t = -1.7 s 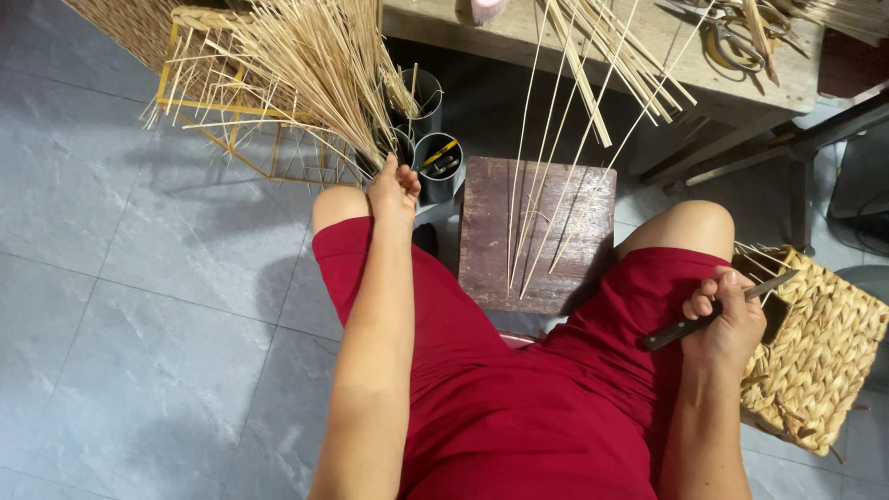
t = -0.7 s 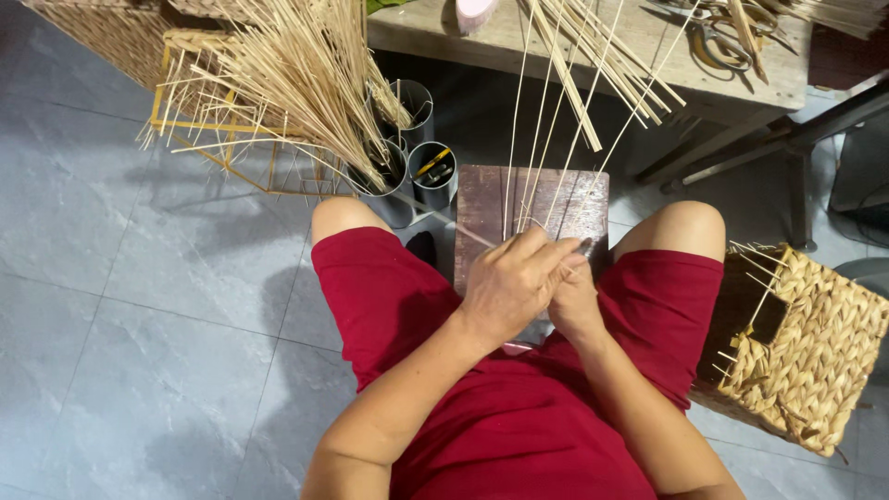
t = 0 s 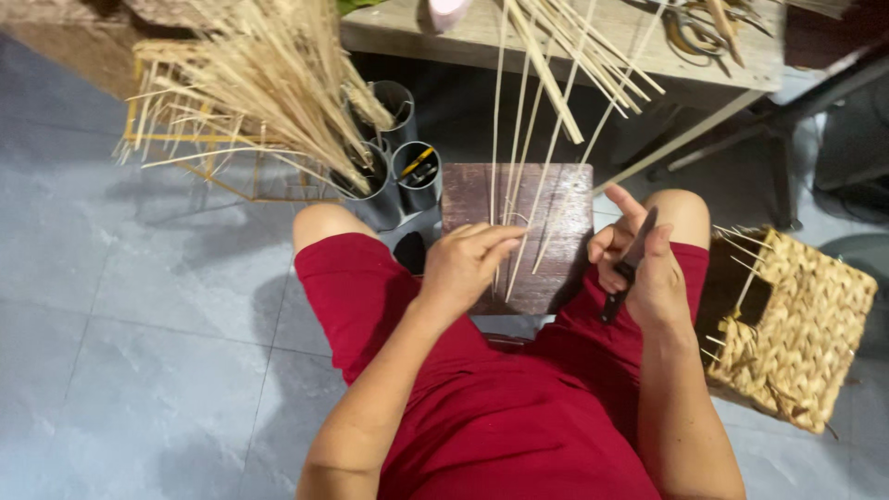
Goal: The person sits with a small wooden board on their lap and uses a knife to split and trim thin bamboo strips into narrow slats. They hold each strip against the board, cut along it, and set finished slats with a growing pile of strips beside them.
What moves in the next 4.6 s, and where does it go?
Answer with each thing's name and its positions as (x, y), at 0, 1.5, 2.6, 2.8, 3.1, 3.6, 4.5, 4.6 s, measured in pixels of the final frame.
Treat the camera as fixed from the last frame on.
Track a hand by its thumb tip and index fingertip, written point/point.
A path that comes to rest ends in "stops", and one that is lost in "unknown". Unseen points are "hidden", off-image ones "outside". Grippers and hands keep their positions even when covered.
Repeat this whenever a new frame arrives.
black-handled knife: (629, 264) hidden (715, 194) (716, 197) (712, 197) (710, 197) (691, 199) (692, 199)
thin bamboo strip: (646, 161) (542, 281) hidden hidden hidden hidden hidden hidden
thin bamboo strip: (553, 146) (553, 146) (553, 146) (553, 146) (553, 146) (555, 137) (550, 127) (550, 127)
left hand: (515, 244)/(523, 231) (581, 286)/(583, 279) outside outside (481, 15)/outside (549, 183)/(541, 178) (532, 159)/(514, 149) (527, 160)/(517, 160)
right hand: (672, 225)/(612, 189) (805, 191)/(832, 166) (759, 158)/(746, 150) (758, 163)/(746, 152) (756, 162)/(743, 151) (753, 162)/(741, 149) (727, 162)/(712, 149) (727, 163)/(711, 150)

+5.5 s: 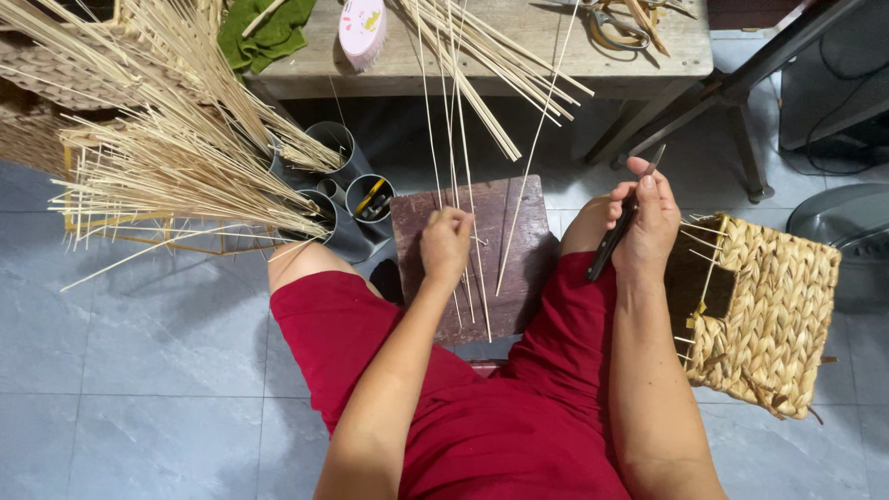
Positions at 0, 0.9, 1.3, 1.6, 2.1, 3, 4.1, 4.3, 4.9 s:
black-handled knife: (625, 214) (577, 282) (553, 317) (535, 344) (489, 411) (472, 430) (469, 437) (468, 439) (457, 439)
thin bamboo strip: (468, 174) (505, 205) (448, 297) (383, 355) (268, 429) (252, 427) (235, 432) stops
left hand: (473, 217)/(463, 222) (422, 324)/(426, 316) (336, 360)/(338, 328) (416, 336)/(421, 297) (390, 359)/(408, 345) (398, 382)/(404, 369) (398, 390)/(401, 380) (400, 389)/(403, 382) (401, 398)/(405, 393)
right hand: (650, 176)/(636, 163) (573, 238)/(562, 194) (451, 316)/(428, 299) (388, 363)/(386, 367) (489, 386)/(450, 321) (470, 394)/(432, 355) (467, 404)/(436, 374) (465, 405)/(436, 375) (452, 401)/(436, 379)

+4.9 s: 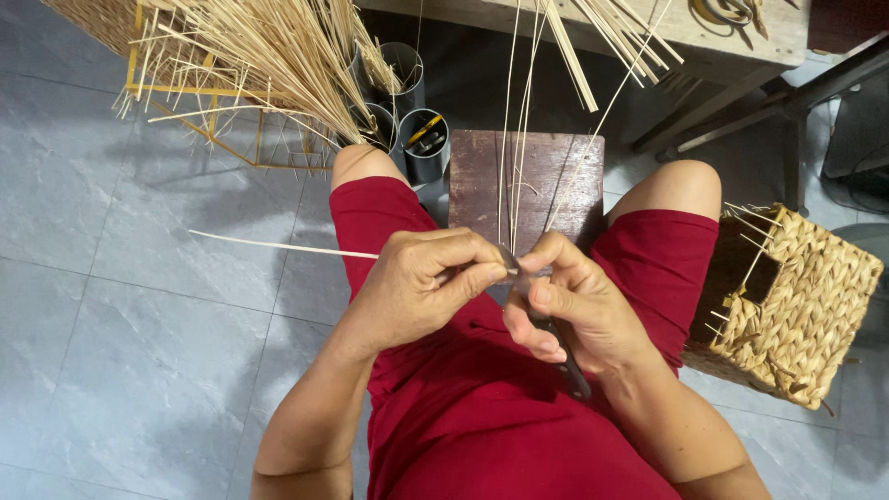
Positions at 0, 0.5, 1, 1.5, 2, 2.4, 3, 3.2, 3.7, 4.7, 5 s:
black-handled knife: (543, 322) (546, 324) (546, 322) (533, 323) (469, 326) (528, 289) (477, 302) (489, 290) (513, 280) (512, 280) (523, 282)
thin bamboo strip: (354, 254) (361, 284) (377, 302) (373, 315) (478, 250) (556, 193) (548, 149) (545, 161) (561, 154) (552, 138) (589, 141)
left hand: (500, 270)/(501, 269) (493, 270)/(496, 266) (495, 274)/(490, 269) (524, 256)/(518, 244) (624, 143)/(593, 141) (531, 223)/(528, 205) (609, 88)/(600, 101) (595, 126)/(591, 117) (535, 185)/(536, 184) (536, 168)/(539, 159) (522, 203)/(520, 199)
right hand: (546, 284)/(528, 266) (538, 284)/(522, 267) (535, 277)/(520, 260) (517, 271)/(490, 266) (438, 291)/(427, 289) (512, 240)/(490, 225) (451, 264)/(442, 258) (471, 253)/(462, 245) (496, 236)/(485, 224) (489, 242)/(485, 238) (500, 236)/(492, 233)

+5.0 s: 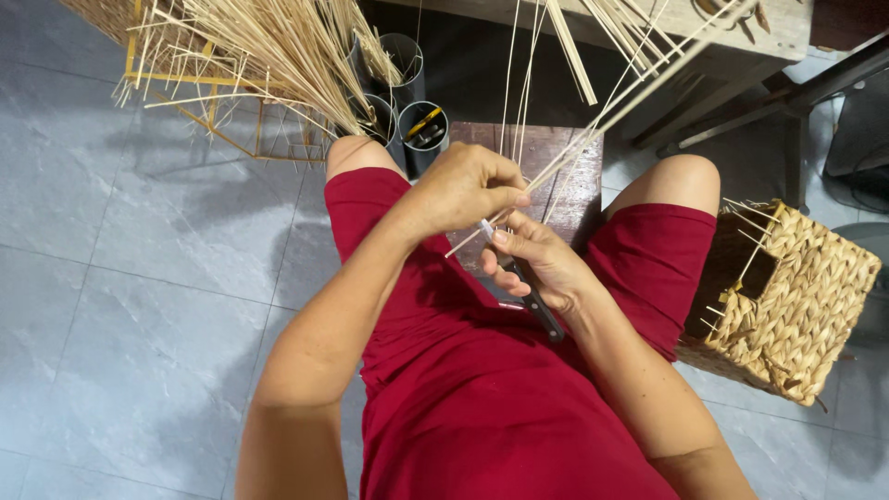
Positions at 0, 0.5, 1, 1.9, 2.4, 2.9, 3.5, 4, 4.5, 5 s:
black-handled knife: (521, 278) (531, 266) (548, 255) (567, 269) (557, 264) (535, 261) (554, 264) (568, 263) (581, 262) (594, 260)
thin bamboo strip: (590, 135) (550, 105) (494, 98) (360, 191) (293, 141) (339, 178) (266, 193) (265, 201) (412, 277) (485, 110)
narrow split bamboo slat: hidden hidden (577, 90) (605, 103) (537, 86) stops
left hand: (521, 197)/(519, 194) (523, 165)/(526, 163) (513, 191)/(517, 185) (456, 207)/(464, 202) (435, 190)/(438, 183) (481, 204)/(486, 197) (440, 181)/(450, 178) (464, 199)/(480, 197) (521, 219)/(524, 210) (536, 250)/(530, 259)
right hand: (498, 231)/(490, 228) (513, 220)/(507, 218) (533, 206)/(526, 203) (550, 200)/(550, 207) (546, 225)/(530, 204) (524, 230)/(514, 196) (543, 224)/(538, 181) (529, 223)/(525, 189) (542, 210)/(540, 187) (583, 201)/(571, 186)

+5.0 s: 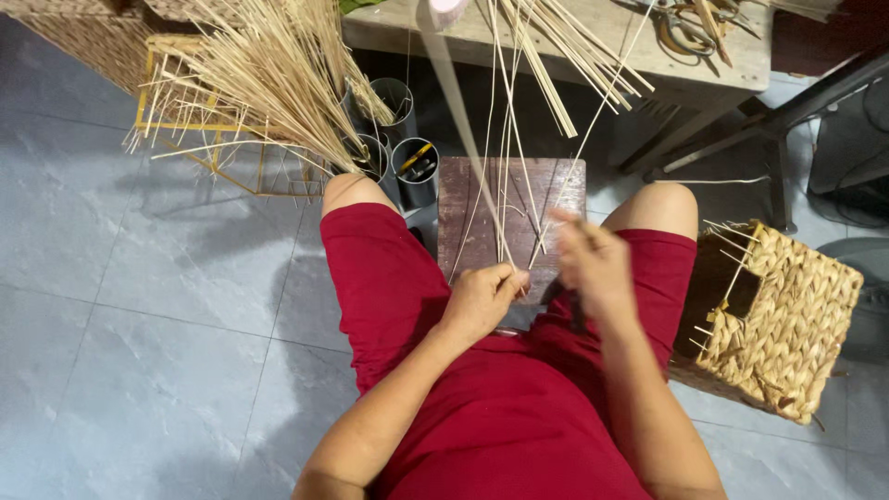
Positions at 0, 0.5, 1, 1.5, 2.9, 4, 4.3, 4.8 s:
black-handled knife: (578, 285) (570, 281) (559, 277) (544, 270) (525, 260) (522, 311) stops
thin bamboo strip: (468, 146) (464, 172) (450, 213) (516, 197) (483, 185) (481, 242) stops
left hand: (522, 276)/(518, 285) (465, 193)/(461, 155) (458, 162)/(452, 130) (515, 204)/(513, 181) (362, 187)/(366, 180) (480, 255)/(476, 238) stops
right hand: (564, 228)/(552, 214) (488, 264)/(494, 269) (512, 247)/(495, 233) (551, 228)/(530, 177) (513, 219)/(488, 211) (512, 272)/(489, 235) stops

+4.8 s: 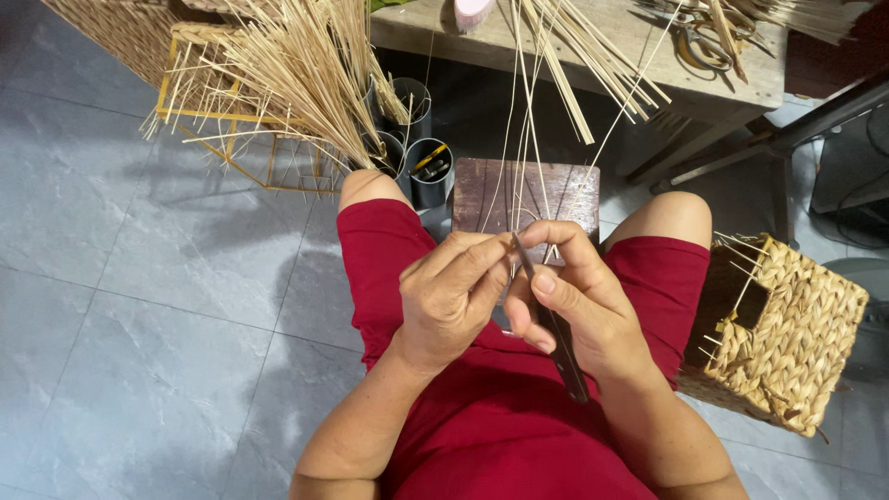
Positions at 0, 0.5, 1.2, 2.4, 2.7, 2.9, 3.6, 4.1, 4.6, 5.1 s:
black-handled knife: (550, 317) (545, 314) (552, 322) (557, 323) (548, 305) (543, 266) hidden hidden hidden (536, 249)
thin bamboo strip: (511, 247) (509, 243) (518, 250) (400, 218) (367, 115) (526, 163) (494, 51) (433, 24) (437, 74) hidden
left hand: (508, 254)/(509, 238) (510, 251)/(507, 238) (514, 250)/(512, 226) (150, 145)/(200, 158) (165, 216)/(196, 213) (429, 277)/(424, 265) (463, 200)/(462, 193) (472, 201)/(475, 197) (476, 202)/(477, 199) (480, 204)/(479, 201)
right hand: (546, 273)/(522, 239) (542, 270)/(524, 238) (534, 265)/(516, 238) (527, 266)/(523, 253) (536, 242)/(515, 241) (551, 212)/(510, 212) (512, 33)/(509, 35) (416, 61)/(419, 61) (431, 91)/(431, 88) (511, 212)/(497, 215)

